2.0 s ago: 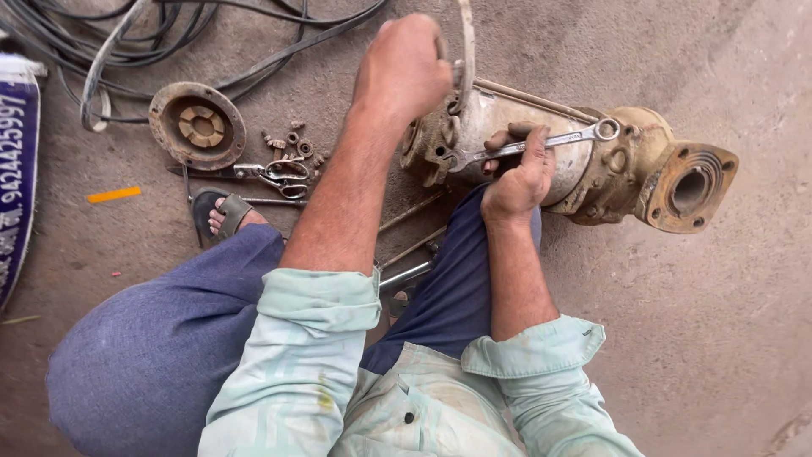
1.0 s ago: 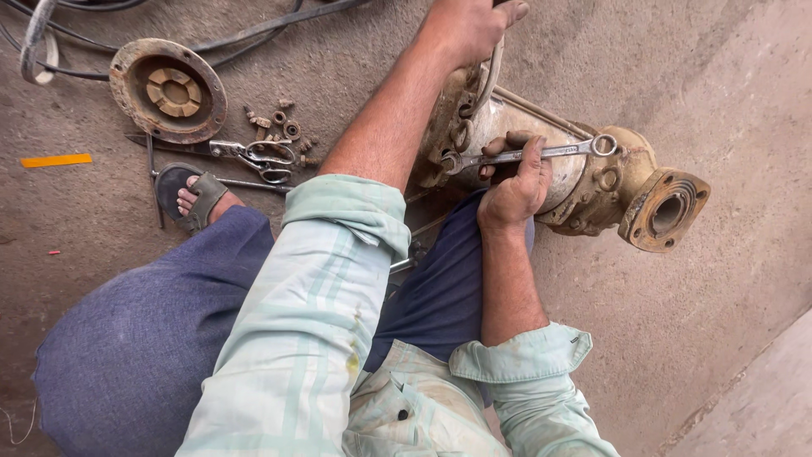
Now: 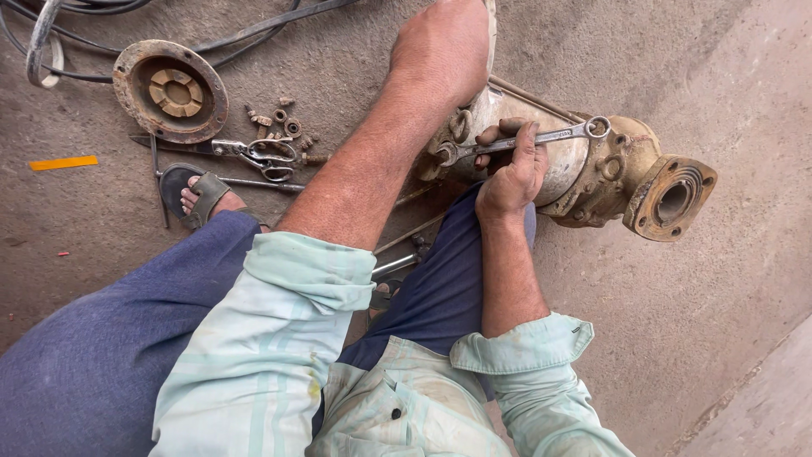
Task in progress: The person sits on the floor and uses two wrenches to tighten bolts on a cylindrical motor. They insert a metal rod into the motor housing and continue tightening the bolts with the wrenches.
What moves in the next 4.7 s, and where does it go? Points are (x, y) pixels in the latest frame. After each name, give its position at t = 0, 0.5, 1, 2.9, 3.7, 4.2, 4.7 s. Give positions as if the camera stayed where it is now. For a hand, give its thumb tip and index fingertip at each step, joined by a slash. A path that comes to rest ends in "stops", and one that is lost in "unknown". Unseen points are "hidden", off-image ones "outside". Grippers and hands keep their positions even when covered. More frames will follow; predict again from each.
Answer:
large silver combination wrench: (523, 140) (525, 141) (692, 197) (652, 125) (631, 174) (639, 152) (646, 131)
left hand: (467, 56)/(464, 37) (520, 17)/(508, 35) (535, 37)/(511, 42) (533, 36)/(501, 36) (528, 39)/(497, 39) (547, 42)/(515, 35) (531, 44)/(501, 38)
right hand: (539, 124)/(508, 124) (539, 125)/(511, 123) (689, 171)/(666, 153) (700, 118)/(679, 133) (650, 187)/(652, 193) unknown

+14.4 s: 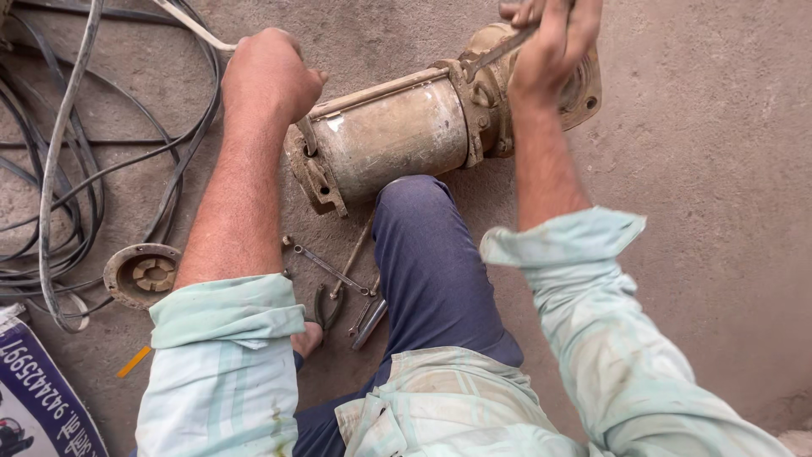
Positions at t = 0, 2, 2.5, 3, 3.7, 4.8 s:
large silver combination wrench: hidden hidden (479, 3) (573, 54) (570, 49) (590, 53)
thin dark ring wrench: hidden hidden hidden (226, 107) (164, 191) (294, 308)
left hand: (321, 77)/(298, 70) (318, 83)/(297, 81) (297, 52)/(269, 61) (259, 67)/(239, 59) (167, 135)/(173, 146) (310, 272)/(309, 273)

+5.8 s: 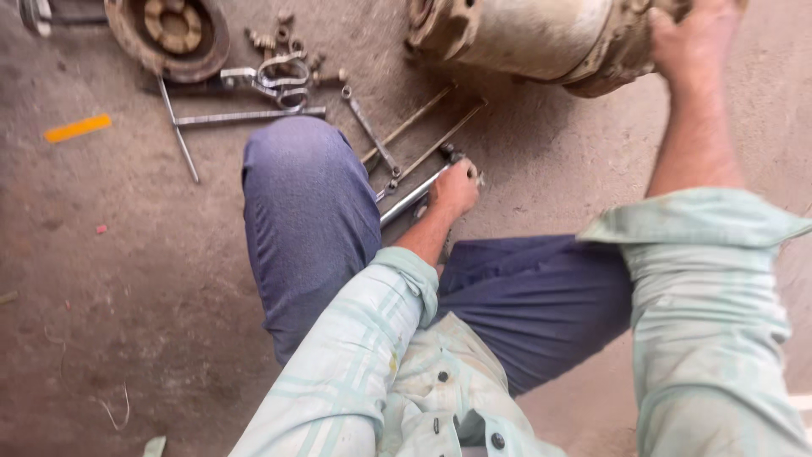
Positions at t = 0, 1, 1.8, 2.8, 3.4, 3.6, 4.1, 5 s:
large silver combination wrench: hidden (469, 128) (396, 145) (402, 143) stops
thin dark ring wrench: (475, 178) (521, 156) (433, 208) (417, 234) stops
cylindrical pump motor: (571, 36) (589, 45) stops
long threaded metal rod: (438, 143) (438, 143) (438, 143) (529, 112) (560, 95) (577, 102) (515, 100) (477, 130)
left hand: (484, 178)/(475, 173) (477, 132)/(470, 135) (418, 165)/(419, 149) (450, 106)/(457, 88) (476, 73)/(476, 55) (478, 80)/(479, 62) (522, 58)/(537, 37) (499, 71)/(502, 58)
right hand: (656, 10)/outside (568, 113)/(558, 109) (425, 184)/(424, 187) (590, 114)/(575, 115) (582, 84)/(556, 90) (596, 95)/(572, 100) (500, 110)/(473, 109) (455, 113)/(465, 111)

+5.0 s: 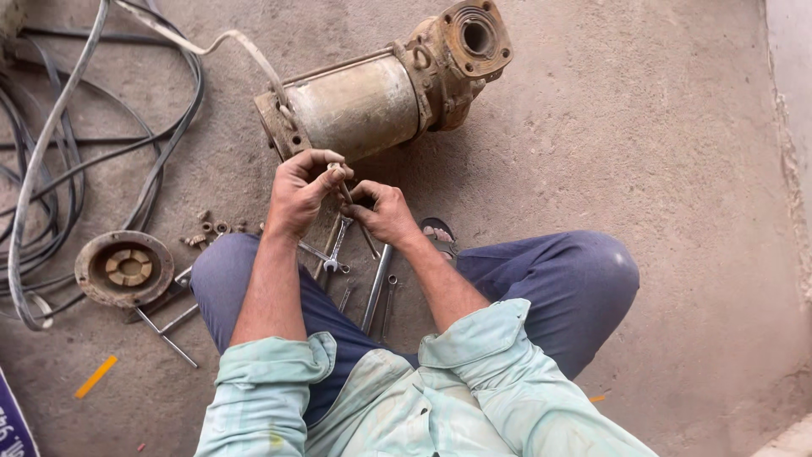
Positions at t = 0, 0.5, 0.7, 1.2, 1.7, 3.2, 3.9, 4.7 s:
long threaded metal rod: (357, 213) (349, 215) (355, 214) (326, 197) (253, 223) (284, 187) (248, 196) (334, 159)
left hand: (339, 170)/(339, 159) (346, 174)/(346, 164) (336, 163)/(336, 158) (311, 214)/(298, 211) (231, 262)/(210, 254) (249, 200)/(248, 207) (178, 207)/(132, 223) (266, 177)/(263, 172)
right hand: (342, 208)/(351, 201) (338, 206)/(346, 203) (339, 214)/(355, 208) (326, 180)/(327, 188) (268, 181)/(267, 193) (283, 169)/(271, 181) (296, 156)/(284, 169) (374, 135)/(369, 147)

